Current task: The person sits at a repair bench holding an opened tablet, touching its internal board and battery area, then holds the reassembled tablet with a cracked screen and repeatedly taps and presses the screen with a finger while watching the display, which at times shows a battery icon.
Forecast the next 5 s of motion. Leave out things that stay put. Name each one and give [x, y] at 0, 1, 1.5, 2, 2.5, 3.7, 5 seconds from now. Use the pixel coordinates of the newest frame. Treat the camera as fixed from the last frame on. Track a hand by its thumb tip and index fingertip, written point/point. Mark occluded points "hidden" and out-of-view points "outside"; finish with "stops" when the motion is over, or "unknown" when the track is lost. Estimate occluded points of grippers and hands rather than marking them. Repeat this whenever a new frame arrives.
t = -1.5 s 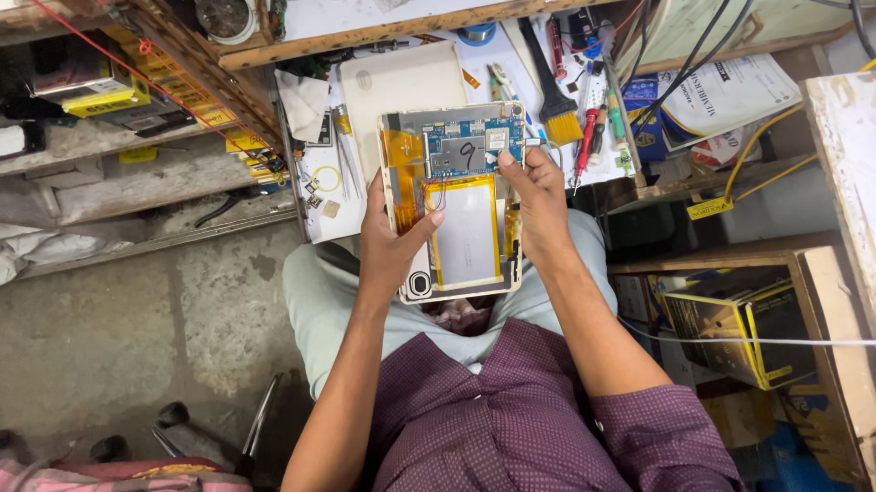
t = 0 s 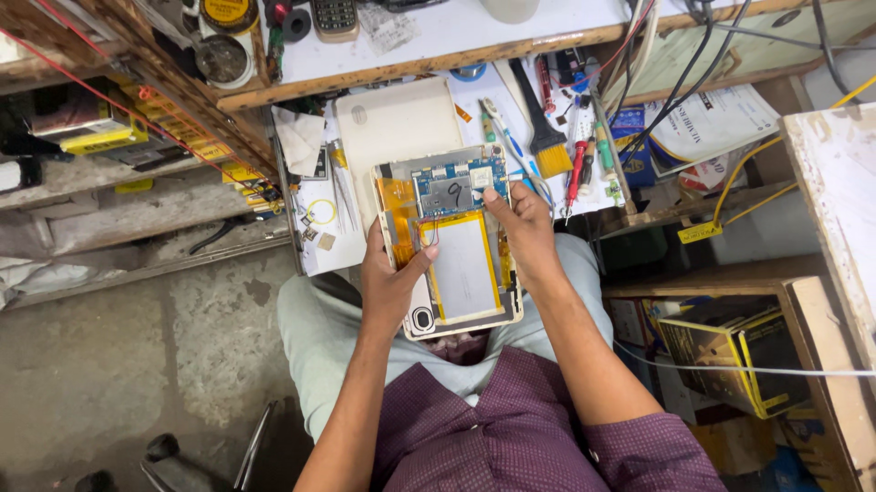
white tablet with cracked screen and open back: [446, 241] [461, 331] [449, 416] [457, 423] [461, 433] [454, 460] outside
red and black charging cable: hidden hidden [530, 338] [544, 348] [546, 360] [541, 386] [528, 440]
left hand: [435, 248]/[407, 208] [449, 341]/[395, 280] [437, 424]/[374, 365] [427, 416]/[386, 369] [430, 427]/[391, 382] [423, 452]/[388, 407] outside/[384, 456]
right hand: [488, 191]/[479, 187] [514, 282]/[507, 274] [521, 359]/[507, 358] [529, 365]/[523, 369] [528, 378]/[525, 384] [519, 409]/[516, 415] [502, 461]/[503, 467]

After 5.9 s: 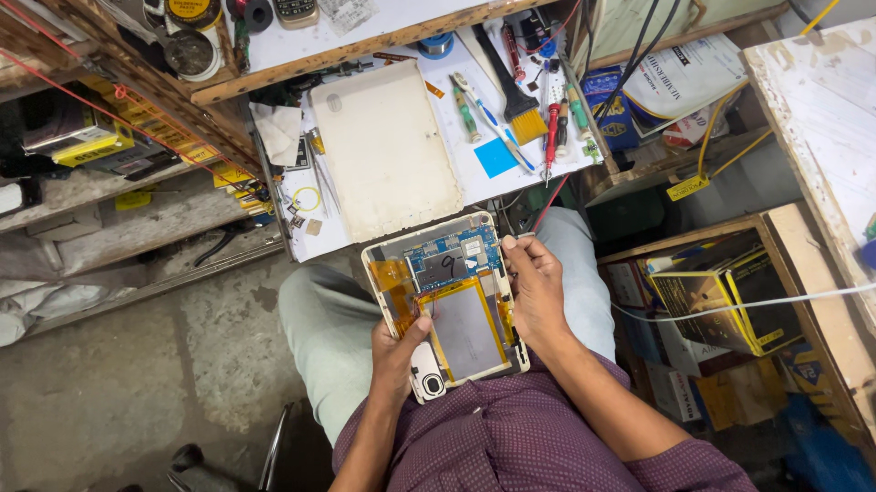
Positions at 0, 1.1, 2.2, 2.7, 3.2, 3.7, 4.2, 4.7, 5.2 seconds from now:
white tablet with cracked screen and open back: [445, 306] [432, 290] [425, 303] [423, 307] [423, 311] [423, 313] [426, 310] [430, 306] [434, 307]
red and black charging cable: [537, 225] [520, 217] [503, 236] stops
right hand: [509, 241]/[509, 250] [492, 229]/[492, 237] [454, 300]/[455, 273] [458, 305]/[456, 272] [456, 321]/[459, 274] [457, 317]/[458, 276] [474, 295]/[461, 274] [484, 286]/[467, 271] [485, 289]/[471, 272]

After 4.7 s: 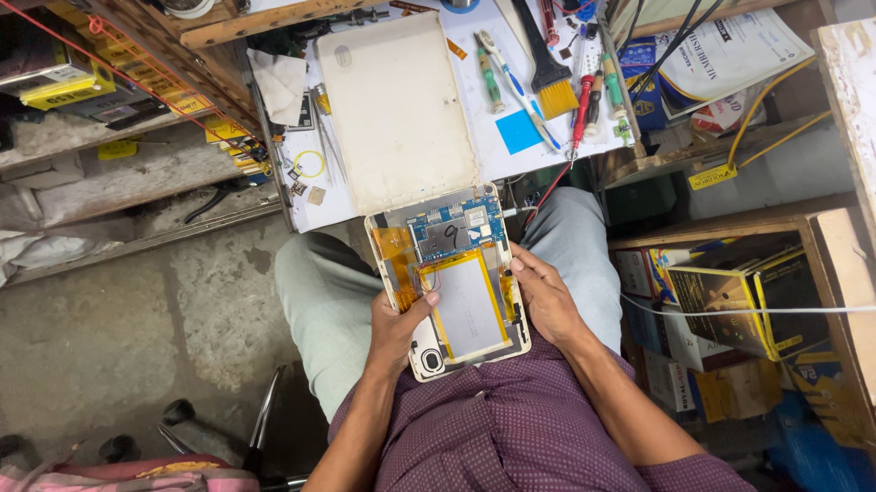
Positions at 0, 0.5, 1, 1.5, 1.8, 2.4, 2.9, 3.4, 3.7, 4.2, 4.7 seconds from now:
right hand: [515, 263]/[494, 243] [516, 266]/[498, 244] [509, 268]/[494, 244] [500, 279]/[490, 241] [500, 278]/[490, 242] [503, 276]/[492, 237] [502, 276]/[493, 237] [500, 271]/[491, 232] [504, 268]/[494, 226] [505, 269]/[496, 226] [512, 249]/[501, 223]

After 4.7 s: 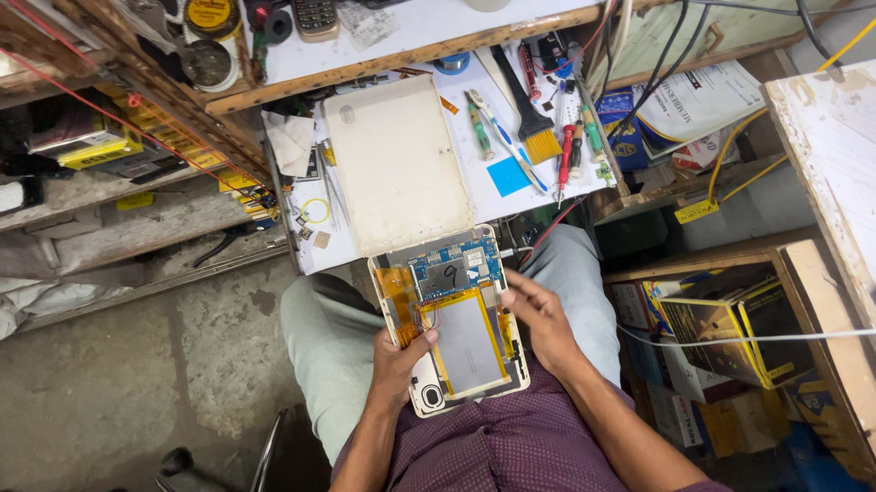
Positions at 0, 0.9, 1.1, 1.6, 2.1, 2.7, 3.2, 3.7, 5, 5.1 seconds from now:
white tablet with cracked screen and open back: [449, 320] [454, 341] [453, 337] [456, 333] [464, 337] [467, 341] [461, 343] [460, 340] [445, 346] [445, 345]
red and black charging cable: [534, 246] [550, 264] [567, 245] [585, 235] [598, 238] [634, 255] [609, 248] [603, 246] [576, 261] [576, 261]
left hand: [433, 335]/[434, 320] [428, 311]/[427, 307] [425, 308]/[426, 306] [427, 305]/[431, 302] [432, 307]/[436, 304] [436, 309]/[438, 306] [430, 311]/[434, 307] [428, 312]/[431, 303] [404, 336]/[423, 314] [405, 335]/[422, 315]
right hand: [505, 296]/[494, 271] [537, 276]/[540, 281] [529, 283]/[528, 263] [527, 280]/[525, 266] [537, 289]/[539, 273] [548, 291]/[547, 277] [537, 291]/[534, 278] [536, 288]/[534, 273] [511, 298]/[510, 281] [510, 297]/[509, 280]

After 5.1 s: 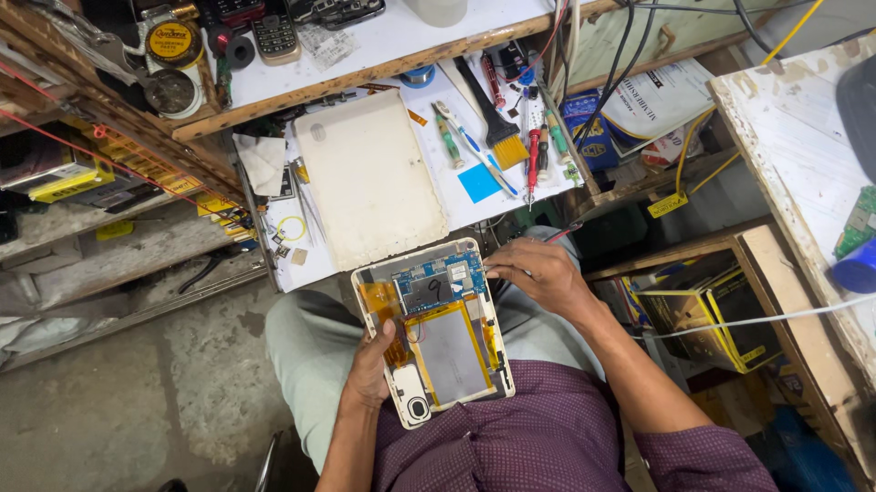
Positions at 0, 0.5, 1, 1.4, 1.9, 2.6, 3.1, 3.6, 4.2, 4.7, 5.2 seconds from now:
white tablet with cracked screen and open back: [433, 331] [434, 335] [429, 337] [431, 336] [427, 340] [419, 363] [411, 371] [413, 340] [338, 178] [328, 170] [326, 179]
red and black charging cable: [553, 238] [555, 239] [559, 239] [560, 236] [562, 246] [568, 274] [555, 260] [583, 229] [471, 262] [465, 256] [453, 255]
left hand: [392, 323]/[409, 304] [396, 324]/[409, 307] [394, 333]/[406, 314] [398, 335]/[408, 313] [401, 342]/[405, 315] [371, 332]/[392, 313] [343, 321]/[383, 314] [342, 321]/[287, 252] [325, 245]/[325, 239] [330, 235]/[315, 194] [327, 239]/[319, 202]
right hand: [491, 275]/[489, 258] [491, 276]/[490, 262] [488, 280]/[486, 266] [490, 279]/[488, 266] [491, 284]/[487, 264] [460, 299]/[439, 288] [454, 297]/[428, 288] [463, 253]/[436, 246] [404, 220]/[403, 206] [391, 217]/[410, 224] [381, 221]/[377, 216]

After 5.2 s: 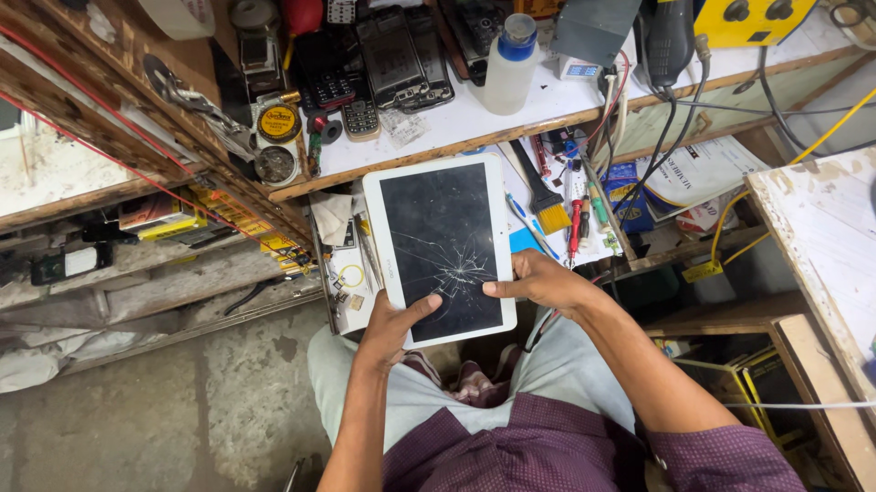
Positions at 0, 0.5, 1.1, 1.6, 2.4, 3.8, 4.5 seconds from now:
left hand: [438, 302]/[428, 268] [434, 303]/[422, 270] [427, 304]/[418, 275] [427, 302]/[418, 277] [423, 306]/[413, 279] [431, 299]/[406, 267] [426, 298]/[413, 272]
right hand: [485, 291]/[475, 284] [490, 287]/[485, 265] [514, 303]/[513, 288] [513, 302]/[511, 291] [509, 307]/[507, 296] [504, 300]/[503, 285] [499, 297]/[496, 281]

